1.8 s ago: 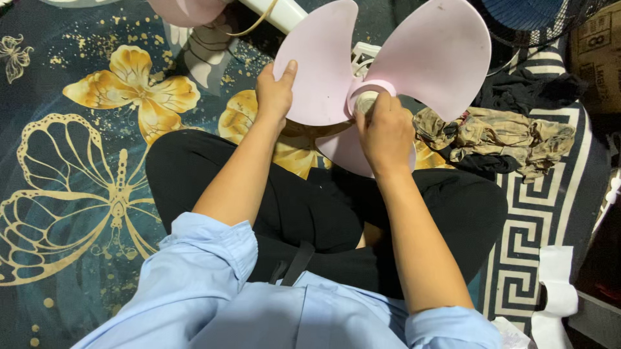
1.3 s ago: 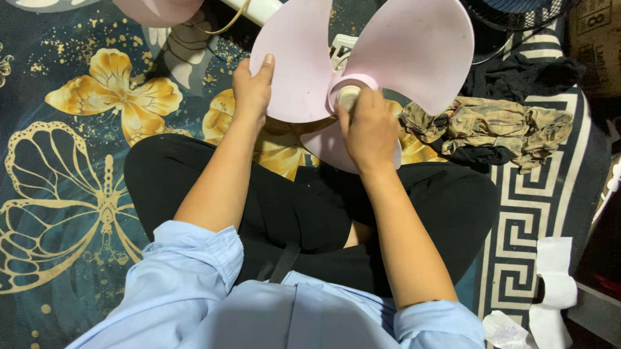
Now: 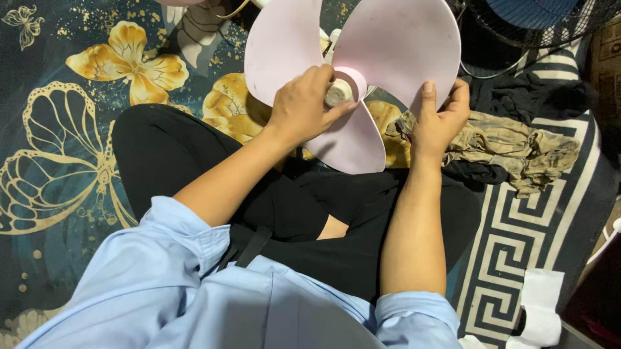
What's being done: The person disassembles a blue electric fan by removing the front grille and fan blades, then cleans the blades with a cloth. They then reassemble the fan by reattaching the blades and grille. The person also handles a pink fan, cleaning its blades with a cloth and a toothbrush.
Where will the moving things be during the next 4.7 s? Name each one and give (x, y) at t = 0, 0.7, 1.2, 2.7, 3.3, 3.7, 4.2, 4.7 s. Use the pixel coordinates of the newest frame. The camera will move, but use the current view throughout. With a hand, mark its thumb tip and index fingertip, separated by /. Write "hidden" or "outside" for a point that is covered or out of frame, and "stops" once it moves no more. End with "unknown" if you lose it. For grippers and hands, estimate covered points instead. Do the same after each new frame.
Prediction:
pink three-blade fan propeller: (343, 85) (345, 89) (341, 84) (335, 92) (332, 94) (330, 94) (332, 89) (273, 76)
round white blade cap: (338, 93) (282, 113) (243, 127) (243, 127) (243, 127) (243, 127) (243, 127) hidden
pink and white fan stand with motor: (257, 3) hidden hidden (284, 6) (284, 7) (281, 7) (278, 6) (356, 50)
left hand: (347, 107)/(330, 80) (336, 110)/(331, 76) (332, 106)/(345, 44) (335, 112)/(343, 68) (334, 112)/(337, 72) (329, 114)/(333, 73) (335, 111)/(355, 73) (277, 100)/(283, 53)
right hand: (428, 81)/(439, 82) (438, 80)/(443, 79) (442, 85)/(438, 85) (367, 82)/(372, 99) (366, 78)/(373, 75) (364, 81)/(368, 78) (354, 81)/(359, 81) (375, 62)/(391, 60)

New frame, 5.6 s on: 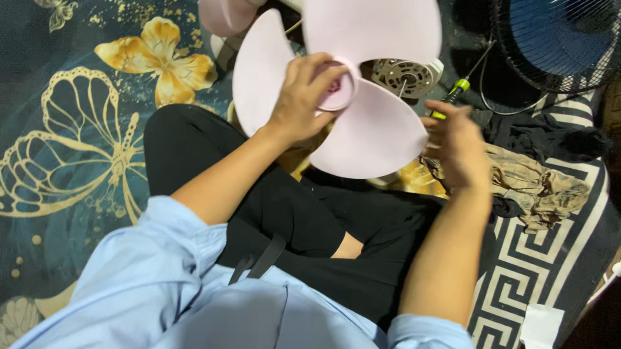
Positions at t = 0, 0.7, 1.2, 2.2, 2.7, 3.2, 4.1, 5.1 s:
pink three-blade fan propeller: (337, 85) (374, 100) (395, 118) (390, 77) stops
round white blade cap: hidden hidden hidden (341, 109) (353, 100) (354, 104) (351, 94) hidden
stained beige cloth: (529, 184) (529, 184) (529, 184) (529, 184) (529, 184) (529, 184) (518, 181) (431, 135)
black cloth: (539, 136) (539, 136) (539, 136) (539, 136) (539, 136) (539, 136) (539, 136) (473, 122)
white and pink toothbrush: hidden hidden hidden (447, 127) (475, 87) (386, 104) (441, 176) (441, 176)
left hand: (341, 110)/(344, 68) (276, 140)/(267, 126) (264, 165)/(258, 156) (338, 86)/(353, 104) (354, 119)/(356, 87) (352, 120)/(361, 93) (350, 103)/(354, 84) (364, 120)/(366, 125)
right hand: (459, 107)/(430, 109) (418, 129)/(424, 119) (425, 122)/(428, 118) (439, 137)/(449, 129) (473, 98)/(467, 84) (377, 116)/(382, 118) (454, 153)/(475, 132) (385, 94)/(387, 95)

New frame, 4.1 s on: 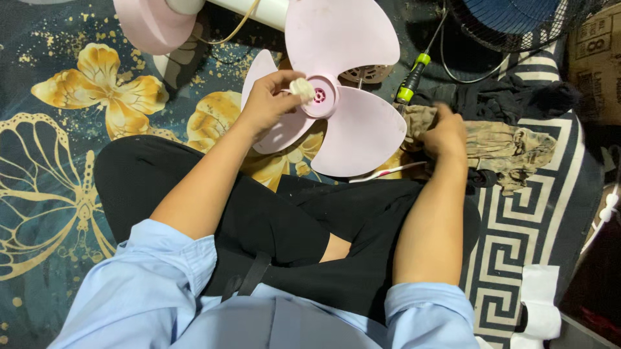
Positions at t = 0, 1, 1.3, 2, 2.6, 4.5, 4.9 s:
pink three-blade fan propeller: (319, 96) (319, 96) (319, 96) (319, 96) (319, 96) (301, 110) (277, 121)
round white blade cap: (302, 90) hidden hidden (323, 92) (287, 77) (204, 79) (204, 79)
stained beige cloth: (490, 145) (383, 127) (385, 130) (385, 125) (406, 108) (514, 139) (600, 134)
black cloth: (509, 100) (426, 101) (428, 101) (437, 101) (382, 113) (459, 136) (459, 136)
left hand: (304, 99)/(305, 77) (322, 113)/(325, 118) (316, 108)/(328, 105) (314, 103)/(326, 90) (284, 78)/(291, 63) (284, 70)/(276, 75) (292, 74)/(285, 60)
right hand: (425, 126)/(442, 101) (333, 86)/(337, 86) (334, 84)/(333, 76) (375, 76)/(362, 76) (435, 59)/(431, 65) (543, 153)/(556, 154) (613, 113)/outside

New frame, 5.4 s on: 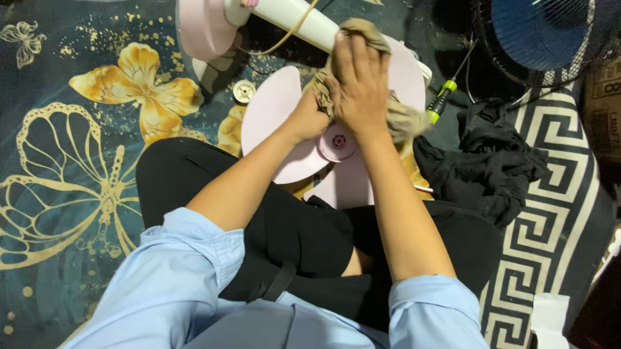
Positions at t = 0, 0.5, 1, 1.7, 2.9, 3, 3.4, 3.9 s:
stained beige cloth: (374, 78) (376, 45) (410, 91) (355, 66) (415, 84) (403, 109) (377, 85) (411, 57)
left hand: (340, 100)/(343, 85) (346, 109)/(359, 79) (343, 106)/(354, 74) (341, 112)/(355, 70) (340, 115)/(355, 68) (340, 115)/(355, 67) (345, 108)/(348, 66) (349, 106)/(356, 72)
right hand: (325, 72)/(341, 31) (395, 27)/(396, 33) (427, 83)/(420, 90) (343, 90)/(348, 69) (406, 91)/(416, 90) (403, 102)/(414, 101) (356, 102)/(362, 93) (399, 64)/(417, 49)

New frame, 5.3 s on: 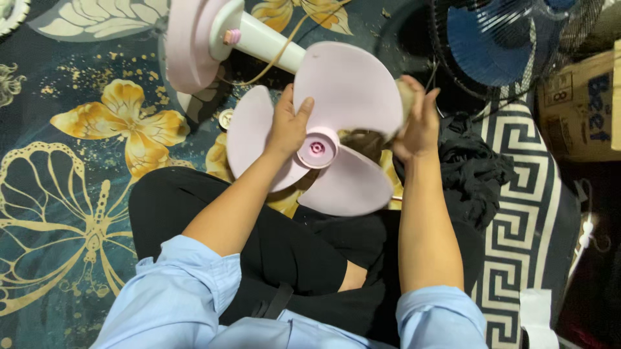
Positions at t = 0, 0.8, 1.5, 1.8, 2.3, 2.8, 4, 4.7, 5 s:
pink three-blade fan propeller: (317, 148) (432, 78) (376, 128) (374, 118) (373, 135) (370, 135) (365, 142) (357, 126) (347, 133)
stained beige cloth: (406, 99) (479, 107) (361, 166) (364, 167) (355, 162) (310, 87) (317, 121) (350, 186) (451, 186)
left hand: (312, 98)/(312, 85) (289, 87)/(318, 89) (303, 109)/(311, 96) (295, 105)/(304, 96) (287, 102)/(306, 98) (309, 108)/(304, 88) (294, 109)/(301, 97) (282, 91)/(287, 86) (274, 94)/(272, 96)
right hand: (424, 101)/(399, 88) (442, 108)/(465, 123) (306, 140)/(314, 110) (312, 114)/(319, 89) (303, 125)/(299, 98) (309, 101)/(307, 79) (308, 145)/(314, 121) (381, 177)/(381, 165) (518, 164)/(523, 159)

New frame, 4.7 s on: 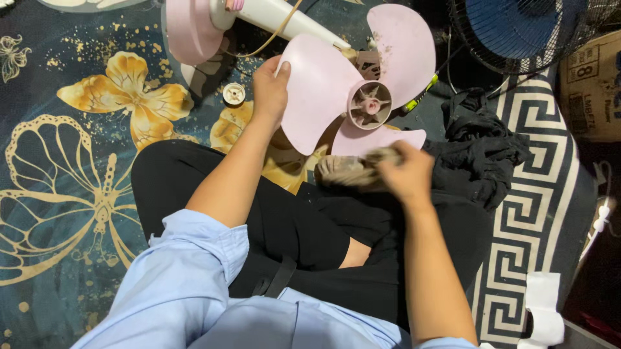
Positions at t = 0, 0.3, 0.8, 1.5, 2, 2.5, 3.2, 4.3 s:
pink three-blade fan propeller: (370, 105) (358, 112) (329, 74) (294, 76) (298, 77) (305, 78) (310, 67) (313, 66)
stained beige cloth: (359, 169) (467, 172) (482, 163) stops
white and pink toothbrush: (386, 177) (386, 177) (386, 177) (386, 177) (356, 168) (326, 84) (317, 63) (305, 50)
left hand: (290, 64)/(295, 59) (281, 67)/(279, 69) (227, 38)/(233, 49) (177, 17)/(182, 37) (192, 27)/(185, 27) (237, 46)/(201, 16) (247, 35)/(218, 18) (251, 32)/(219, 18)
right hand: (392, 160)/(393, 147) (545, 151)/(551, 146) (421, 125)/(425, 121) (374, 173)/(372, 166) (363, 181)/(362, 174) (351, 114)/(343, 95) (367, 90)/(359, 75) (360, 71)/(351, 64)

